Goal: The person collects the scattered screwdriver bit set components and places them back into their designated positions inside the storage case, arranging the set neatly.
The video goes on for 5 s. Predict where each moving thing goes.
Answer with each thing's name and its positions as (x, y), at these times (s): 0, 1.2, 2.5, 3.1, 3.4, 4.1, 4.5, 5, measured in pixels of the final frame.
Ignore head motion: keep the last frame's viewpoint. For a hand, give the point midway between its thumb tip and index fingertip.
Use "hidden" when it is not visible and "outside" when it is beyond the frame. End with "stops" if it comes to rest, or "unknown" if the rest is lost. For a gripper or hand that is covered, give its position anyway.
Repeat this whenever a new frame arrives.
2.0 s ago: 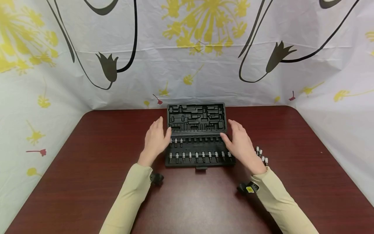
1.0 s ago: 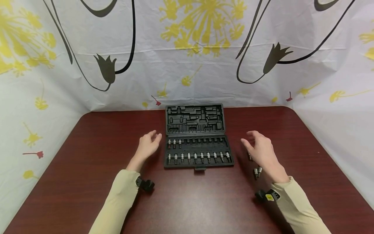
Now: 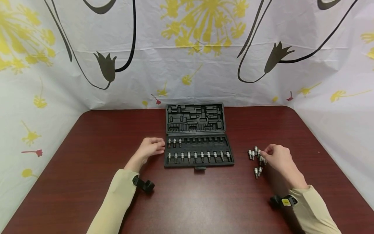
small silver bit socket: (264, 161) (264, 161) (259, 147) (250, 141) (246, 139) (237, 136) (231, 134) (223, 132)
right hand: (267, 154) (271, 164) (264, 151) (256, 145) (252, 143) (242, 139) (236, 137) (228, 135)

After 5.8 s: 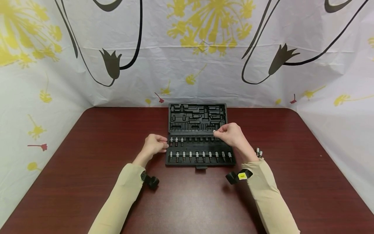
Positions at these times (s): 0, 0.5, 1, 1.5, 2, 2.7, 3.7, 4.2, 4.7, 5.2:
small silver bit socket: (214, 131) (208, 132) (202, 132) (196, 132) (191, 133) (186, 138) stops
right hand: (220, 136) (214, 136) (208, 136) (204, 135) (199, 135) (193, 137) (193, 140) (193, 141) (194, 141) (200, 135)

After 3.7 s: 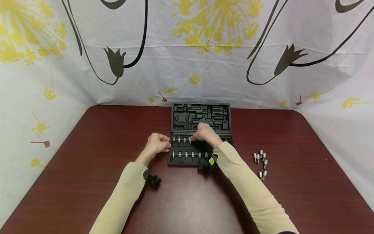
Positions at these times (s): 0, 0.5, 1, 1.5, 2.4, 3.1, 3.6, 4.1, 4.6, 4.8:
right hand: (195, 140) (196, 141) (197, 141) (204, 135) (215, 139) (232, 141) (243, 143) (253, 147) (264, 155) (269, 158)

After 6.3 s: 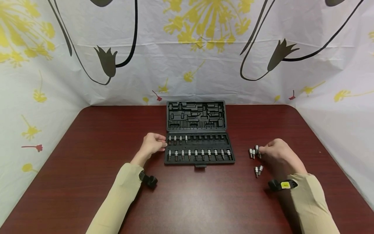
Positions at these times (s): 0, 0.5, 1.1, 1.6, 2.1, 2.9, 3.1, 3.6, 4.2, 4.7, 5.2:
small silver bit socket: (261, 155) (251, 148) (241, 143) (233, 140) (225, 139) (214, 139) (212, 138) (204, 138) (198, 137) (192, 139) (192, 140)
right hand: (267, 153) (259, 146) (248, 141) (241, 139) (232, 136) (222, 135) (219, 134) (211, 134) (205, 133) (198, 134) (196, 136)

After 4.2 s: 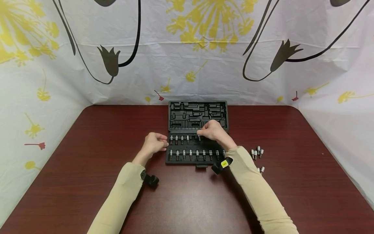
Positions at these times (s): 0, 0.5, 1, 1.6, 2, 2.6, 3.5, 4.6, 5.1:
right hand: (206, 133) (199, 134) (198, 136) (199, 137) (199, 137) (204, 138) (218, 140) (236, 140) (249, 140)

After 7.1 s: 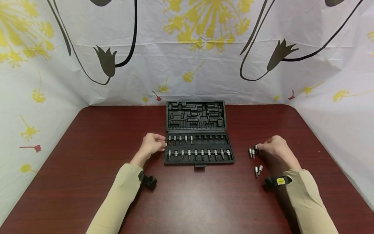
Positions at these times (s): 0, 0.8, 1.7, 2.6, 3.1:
small silver bit socket: (259, 150) (249, 142) (234, 136) (221, 135) (215, 135)
right hand: (264, 149) (254, 142) (239, 136) (228, 133) (222, 132)

